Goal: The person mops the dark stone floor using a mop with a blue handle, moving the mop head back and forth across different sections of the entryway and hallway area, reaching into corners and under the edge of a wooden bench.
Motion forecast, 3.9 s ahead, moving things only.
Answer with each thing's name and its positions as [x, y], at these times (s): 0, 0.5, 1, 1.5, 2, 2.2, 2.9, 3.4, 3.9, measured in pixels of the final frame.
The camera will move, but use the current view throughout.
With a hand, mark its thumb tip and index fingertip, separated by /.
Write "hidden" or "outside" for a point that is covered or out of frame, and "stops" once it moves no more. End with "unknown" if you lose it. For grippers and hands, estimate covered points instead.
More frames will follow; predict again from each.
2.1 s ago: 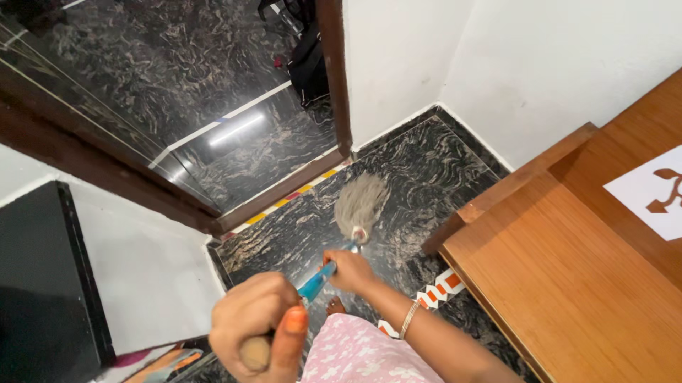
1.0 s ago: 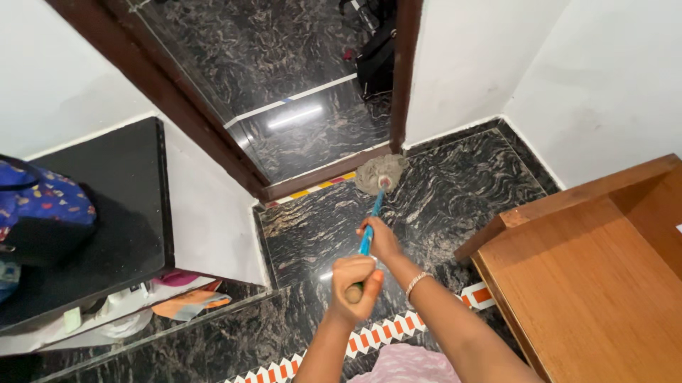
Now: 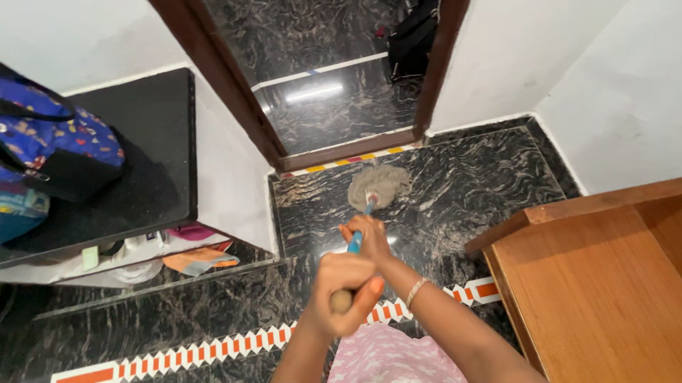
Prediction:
string mop with blue handle: [368, 211] [351, 216] [357, 240] [333, 205] [325, 276] [323, 302] [313, 213] [294, 249] [267, 237]
left hand: [380, 281]/[350, 296] [360, 281]/[339, 301] [367, 319]/[321, 320] [373, 272]/[351, 284] [325, 357]/outside outside [324, 261]/[314, 281] [289, 305]/[286, 328] [251, 295]/[241, 320]
right hand: [340, 231]/[352, 239] [334, 245]/[341, 242] [324, 264]/[329, 278] [323, 225]/[336, 227] [302, 289]/[325, 298] [292, 307]/[309, 319] [315, 239]/[311, 227] [284, 275]/[298, 274] [264, 261]/[275, 265]

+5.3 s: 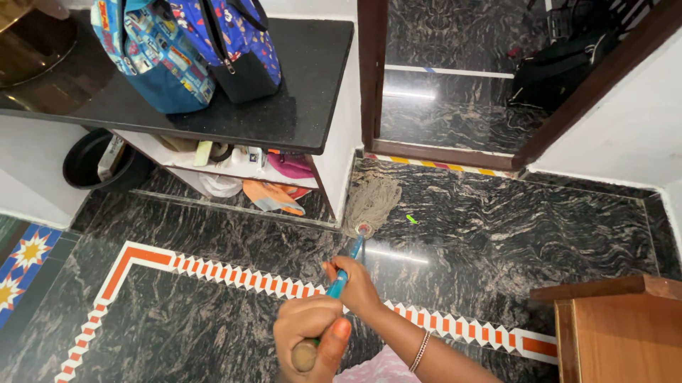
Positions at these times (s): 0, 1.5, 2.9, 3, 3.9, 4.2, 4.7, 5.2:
string mop with blue handle: [357, 246] [354, 217] [400, 348] [414, 348] [393, 325] [394, 327] [452, 331] [517, 337]
left hand: [347, 324]/[323, 342] [384, 322]/[364, 329] outside outside outside outside [408, 381]/outside [443, 352]/[432, 372]
right hand: [326, 265]/[336, 274] [335, 240]/[340, 237] [350, 346]/[353, 344] [364, 341]/[362, 337] [328, 337]/[345, 337] [344, 334]/[353, 339] [432, 313]/[432, 314] [447, 313]/[448, 318]

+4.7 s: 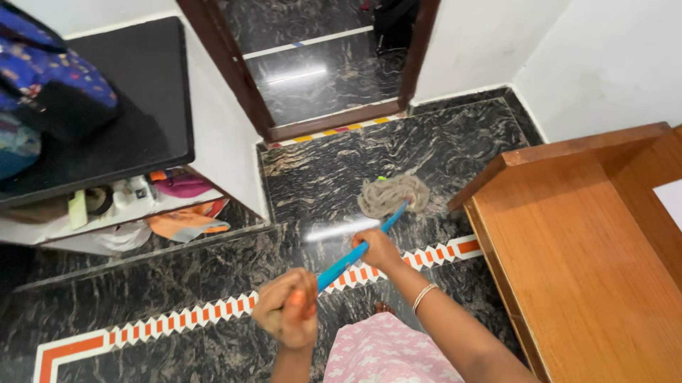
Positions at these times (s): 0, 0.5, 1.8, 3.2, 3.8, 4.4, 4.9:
string mop with blue handle: [362, 248] [410, 228] [420, 285] outside outside outside outside
left hand: [298, 291]/[301, 309] [309, 247]/[315, 274] [357, 347]/[342, 364] outside outside outside outside
right hand: [357, 246]/[358, 248] [366, 239]/[368, 244] [373, 271]/[383, 283] [391, 373]/[394, 377] outside outside outside

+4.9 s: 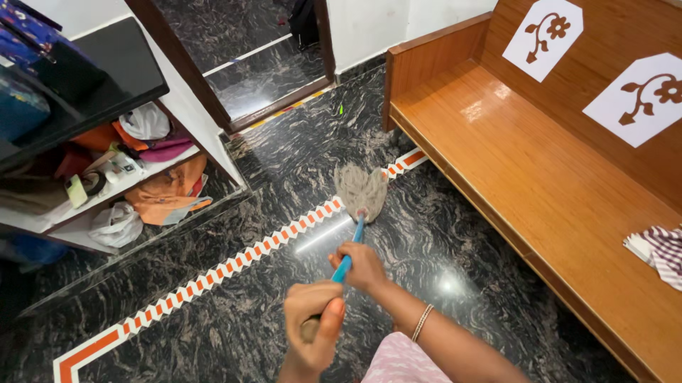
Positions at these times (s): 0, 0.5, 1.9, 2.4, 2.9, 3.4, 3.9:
string mop with blue handle: [358, 233] [340, 246] [320, 246] [306, 221] [283, 221] [274, 200] [276, 205]
left hand: [343, 303]/[327, 319] [343, 345]/[311, 343] [329, 313]/[316, 328] [325, 281]/[317, 297] [303, 271]/[298, 289] [294, 234]/[297, 247] [268, 241]/[275, 260]
right hand: [329, 258]/[344, 262] [318, 270]/[333, 279] [303, 266]/[316, 273] [299, 253]/[309, 253] [277, 253]/[292, 256] [272, 235]/[280, 234] [263, 241]/[275, 242]

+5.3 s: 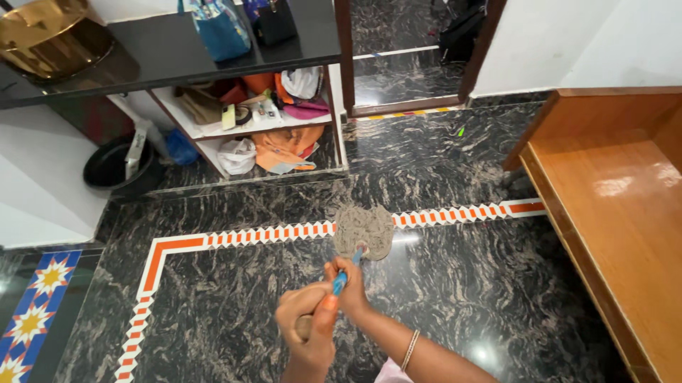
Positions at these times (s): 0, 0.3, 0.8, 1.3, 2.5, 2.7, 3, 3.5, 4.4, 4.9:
string mop with blue handle: [356, 259] [347, 209] [361, 149] [356, 126] [257, 115] [233, 115] [201, 118] [191, 134] [283, 148] [334, 164]
left hand: [333, 298]/[331, 301] [341, 244]/[334, 257] [370, 157]/[357, 174] [359, 113]/[339, 135] [221, 127]/[215, 127] [195, 127]/[187, 125] [175, 109]/[167, 129] [125, 114]/[132, 140] [208, 133]/[213, 159] [299, 154]/[299, 173]
right hand: [326, 269]/[341, 281] [327, 228]/[339, 234] [346, 184]/[352, 182] [339, 152]/[346, 156] [258, 139]/[263, 144] [235, 140]/[242, 146] [205, 145]/[212, 150] [206, 169]/[207, 169] [291, 179]/[290, 177] [335, 190]/[337, 192]

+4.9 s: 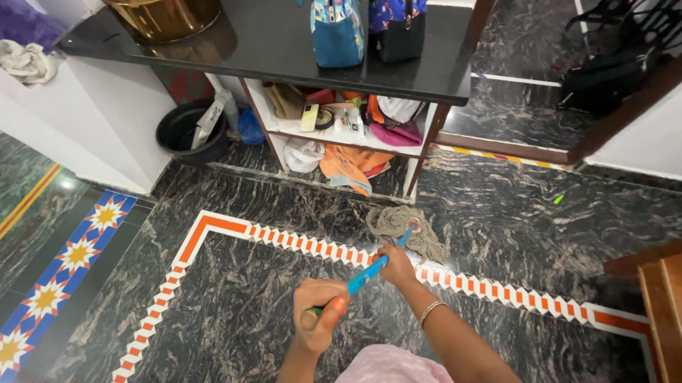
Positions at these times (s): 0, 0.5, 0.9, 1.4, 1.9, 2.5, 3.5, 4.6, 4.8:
string mop with blue handle: [384, 260] [395, 326] outside outside outside outside outside outside outside
left hand: [342, 302]/[336, 313] outside outside outside outside outside outside outside outside
right hand: [376, 260]/[378, 262] [369, 316]/[374, 315] outside [362, 355]/[372, 356] outside outside outside outside outside

